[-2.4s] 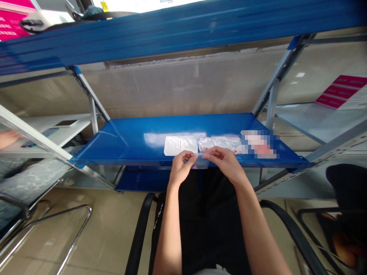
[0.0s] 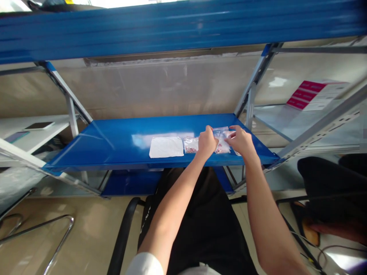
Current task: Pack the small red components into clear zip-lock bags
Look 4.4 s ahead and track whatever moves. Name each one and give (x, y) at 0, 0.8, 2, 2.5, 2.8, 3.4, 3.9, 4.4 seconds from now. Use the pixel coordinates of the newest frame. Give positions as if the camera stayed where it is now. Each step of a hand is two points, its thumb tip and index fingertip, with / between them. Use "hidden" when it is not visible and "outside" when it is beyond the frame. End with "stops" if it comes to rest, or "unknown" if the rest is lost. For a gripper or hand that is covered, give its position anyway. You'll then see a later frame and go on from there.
clear zip-lock bag with red components: (222, 140) (216, 144) stops
clear zip-lock bag with red components: (191, 145) (191, 145) (191, 145) (190, 145) (188, 143) (185, 144) (181, 151) (178, 150)
left hand: (214, 140)/(215, 131) (174, 141)/(175, 140) (148, 145)/(149, 145) (188, 147)/(186, 146) (185, 145)/(183, 141) (181, 152)/(178, 143) (175, 148)/(176, 152) (179, 147)/(175, 149)
right hand: (226, 140)/(228, 129) (222, 136)/(218, 139) (199, 148)/(197, 149) (195, 148)/(194, 149) (196, 148)/(195, 149) (186, 149)/(187, 149) (186, 151)/(187, 149) (181, 144)/(182, 146)

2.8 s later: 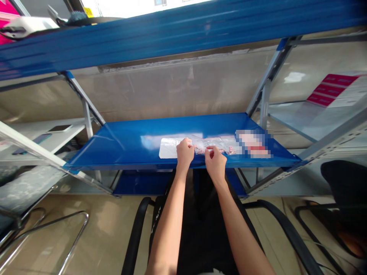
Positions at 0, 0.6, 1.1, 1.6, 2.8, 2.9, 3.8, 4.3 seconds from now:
clear zip-lock bag with red components: (198, 144) (196, 144) (192, 151) (190, 150) (184, 141) (183, 140) (176, 140) (174, 141)
left hand: (195, 146)/(193, 141) (192, 153)/(189, 144) (186, 148)/(186, 153) (190, 148)/(186, 150) (183, 138)/(183, 141) (182, 137)/(181, 140) (176, 137)/(178, 136) (172, 140)/(172, 135)
right hand: (206, 149)/(205, 149) (197, 149)/(197, 149) (197, 151)/(197, 150) (192, 145)/(192, 147) (183, 136)/(183, 140) (183, 136)/(182, 140) (179, 131)/(181, 134) (181, 136)/(180, 137)

